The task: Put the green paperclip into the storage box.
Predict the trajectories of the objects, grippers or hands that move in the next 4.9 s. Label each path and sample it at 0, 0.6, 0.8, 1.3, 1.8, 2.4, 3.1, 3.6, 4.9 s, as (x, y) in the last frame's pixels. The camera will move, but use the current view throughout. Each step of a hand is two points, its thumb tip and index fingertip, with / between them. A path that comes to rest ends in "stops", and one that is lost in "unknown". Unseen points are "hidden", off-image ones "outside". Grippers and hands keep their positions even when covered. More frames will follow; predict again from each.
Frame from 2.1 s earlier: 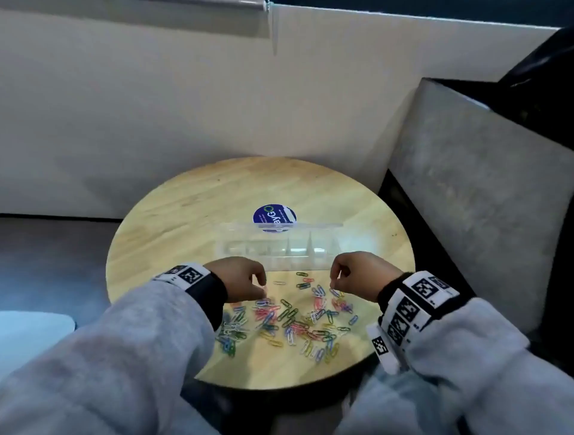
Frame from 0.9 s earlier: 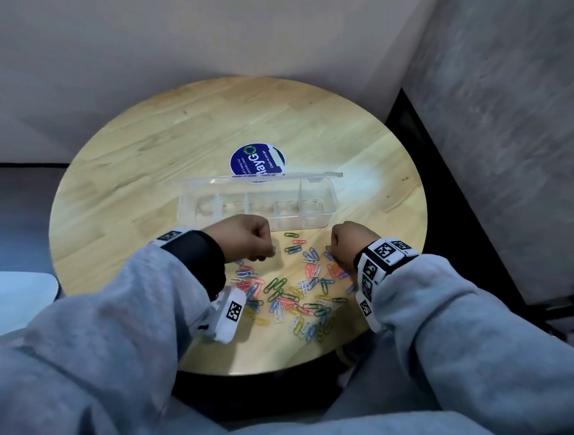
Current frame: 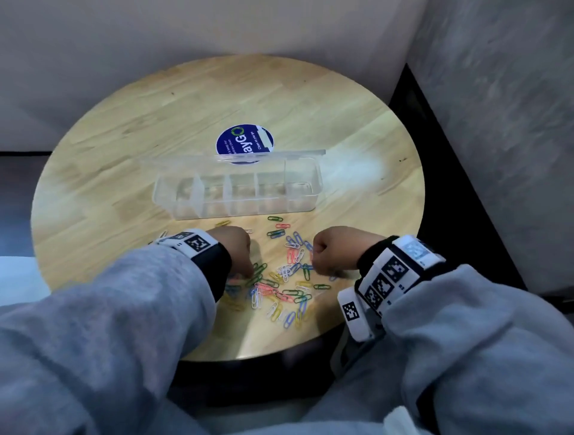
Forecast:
bunch of green paperclips: hidden hidden hidden (234, 248) hidden hidden (246, 227) hidden hidden
left hand: (249, 271)/(242, 267) (251, 271)/(251, 269) (252, 267)/(250, 266) (246, 240)/(259, 236) (253, 282)/(250, 276) (252, 267)/(248, 267) (244, 224)/(262, 225) (264, 261)/(252, 258) (274, 253)/(270, 248)
right hand: (318, 262)/(320, 266) (312, 258)/(313, 260) (307, 260)/(311, 261) (322, 246)/(308, 246) (327, 275)/(323, 277) (324, 276)/(323, 281) (318, 227)/(309, 221) (303, 270)/(300, 271) (312, 254)/(317, 248)

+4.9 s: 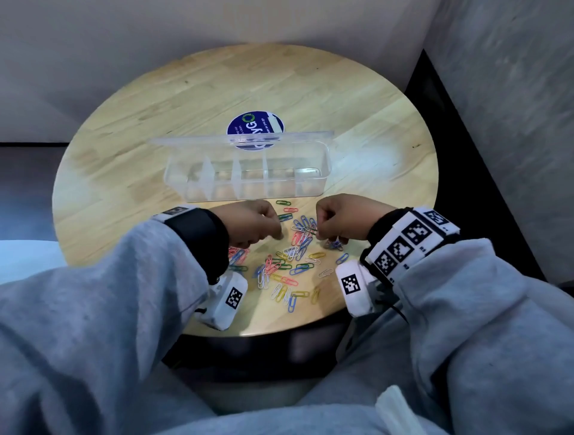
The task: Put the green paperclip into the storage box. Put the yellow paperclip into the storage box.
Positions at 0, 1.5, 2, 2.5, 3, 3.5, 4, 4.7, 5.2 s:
bunch of green paperclips: hidden hidden (270, 187) (277, 181) (296, 158) (304, 176) stops
bunch of green paperclips: hidden hidden (339, 193) (340, 176) (313, 163) (313, 175) stops
left hand: (281, 234)/(277, 228) (275, 243)/(272, 247) (271, 180)/(280, 181) (280, 162)/(301, 161) (298, 141)/(304, 134) (303, 187)/(312, 184) (317, 250)/(319, 242) (306, 239)/(301, 234) (280, 220)/(294, 226)
right hand: (319, 236)/(323, 230) (315, 235)/(317, 235) (331, 183)/(328, 175) (345, 174)/(328, 157) (322, 158)/(319, 141) (342, 171)/(337, 169) (350, 230)/(350, 231) (339, 232)/(341, 233) (333, 211)/(326, 218)

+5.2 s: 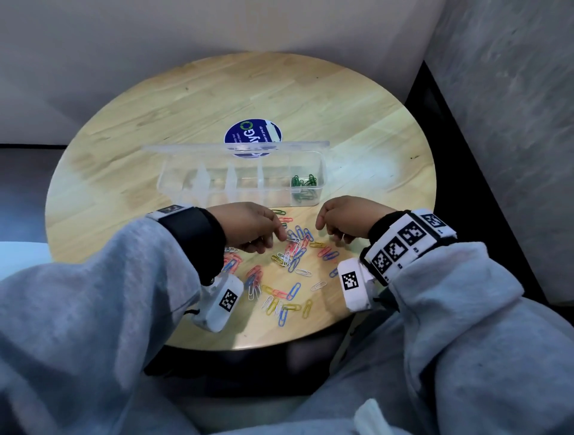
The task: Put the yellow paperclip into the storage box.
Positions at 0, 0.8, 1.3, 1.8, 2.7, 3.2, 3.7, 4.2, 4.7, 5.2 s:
bunch of yellow paperclips: hidden hidden hidden hidden hidden (244, 256) hidden hidden hidden (236, 233)
left hand: (272, 231)/(287, 238) (280, 265)/(276, 259) (272, 256)/(269, 249) (261, 256)/(267, 265) (266, 277)/(262, 273) (251, 256)/(259, 250) (272, 283)/(270, 281) (275, 300)/(275, 292) (269, 267)/(262, 262) (247, 227)/(255, 225)
right hand: (327, 223)/(320, 230) (322, 250)/(322, 251) (319, 243)/(312, 250) (308, 287)/(314, 276) (289, 296)/(285, 292) (296, 289)/(292, 293) (304, 292)/(300, 288) (315, 271)/(315, 267) (293, 287)/(296, 284) (288, 297)/(288, 294)

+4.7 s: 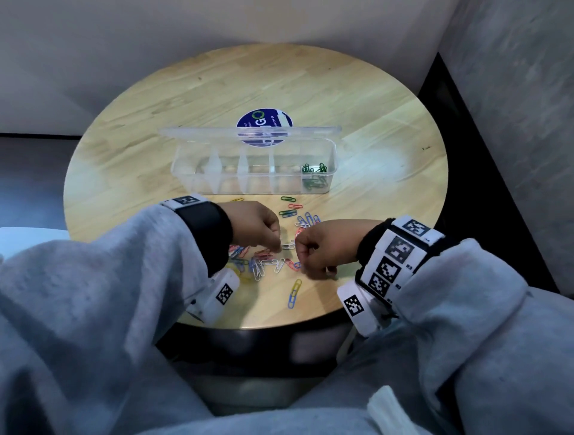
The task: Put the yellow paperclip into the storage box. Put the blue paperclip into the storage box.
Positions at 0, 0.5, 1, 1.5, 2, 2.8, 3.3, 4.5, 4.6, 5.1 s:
bunch of yellow paperclips: hidden (247, 217) (246, 184) (268, 156) (283, 165) stops
bunch of yellow paperclips: hidden hidden hidden (305, 160) (297, 158) (294, 169) stops
left hand: (279, 250)/(273, 244) (259, 210)/(267, 208) (248, 170)/(261, 169) (253, 161)/(277, 141) (268, 158)/(282, 138) (290, 208)/(320, 204) (305, 218)/(309, 215) (286, 225)/(282, 222) (284, 223)/(283, 221) (291, 199)/(290, 197)
right hand: (303, 270)/(306, 266) (297, 281)/(297, 277) (307, 212)/(310, 209) (300, 157)/(294, 155) (298, 158)/(291, 141) (343, 220)/(340, 217) (346, 254)/(344, 236) (339, 233)/(338, 232) (341, 229)/(341, 228) (333, 217)/(334, 221)

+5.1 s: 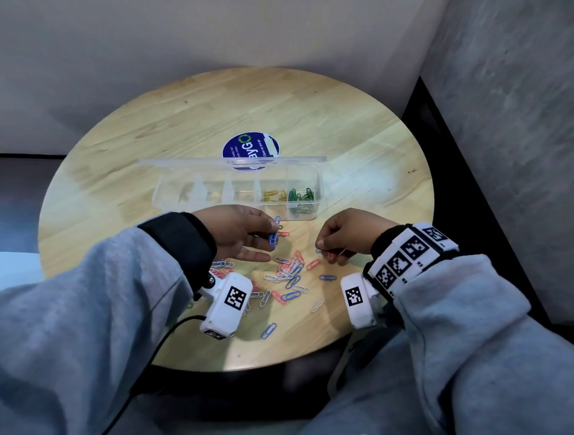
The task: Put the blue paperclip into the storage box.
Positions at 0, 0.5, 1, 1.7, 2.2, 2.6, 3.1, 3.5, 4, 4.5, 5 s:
bunch of blue paperclips: (274, 232) (262, 234) (262, 233) hidden hidden (248, 251) (246, 247) (245, 243) (243, 238) (225, 224) (211, 189)
bunch of blue paperclips: (319, 250) hidden hidden hidden hidden hidden hidden hidden (306, 236) (290, 227) (253, 187)
left hand: (277, 229)/(274, 229) (263, 228)/(268, 224) (273, 222)/(278, 230) (292, 299)/(287, 287) (273, 280)/(268, 272) (250, 249)/(255, 235) (277, 321)/(275, 309) (275, 317)/(273, 312) (255, 236)/(248, 228) (232, 211)/(243, 208) (197, 206)/(224, 177)
right hand: (320, 246)/(321, 250) (325, 246)/(322, 245) (329, 277)/(328, 276) (317, 253)/(310, 259) (295, 272)/(297, 263) (306, 265)/(299, 268) (309, 269)/(307, 270) (309, 263)/(314, 269) (299, 227)/(305, 226) (288, 227)/(276, 221) (262, 198)/(243, 177)

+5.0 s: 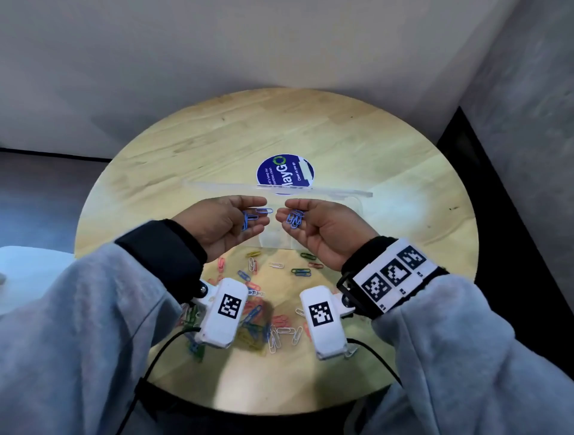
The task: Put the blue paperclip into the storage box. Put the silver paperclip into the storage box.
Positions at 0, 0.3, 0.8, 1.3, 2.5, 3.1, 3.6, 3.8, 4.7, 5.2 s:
bunch of blue paperclips: (252, 217) (257, 212) (280, 226) stops
bunch of blue paperclips: (295, 219) (286, 212) (285, 226) stops
bunch of silver paperclips: hidden hidden hidden hidden (298, 275) hidden hidden hidden (286, 286) hidden
left hand: (236, 234)/(267, 207) (248, 221)/(269, 198) (277, 222)/(288, 206) (303, 308)/(322, 278) (302, 286)/(301, 280) (289, 276)/(301, 277) (300, 311)/(301, 304) (301, 312)/(297, 304) (301, 282)/(302, 272) (315, 337)/(307, 322)
right hand: (303, 231)/(286, 209) (289, 221)/(281, 196) (309, 229)/(297, 214) (341, 305)/(339, 291) (333, 305)/(324, 299) (340, 300)/(333, 300) (326, 308)/(333, 307) (319, 313)/(326, 304) (350, 303)/(347, 308) (362, 331)/(347, 319)

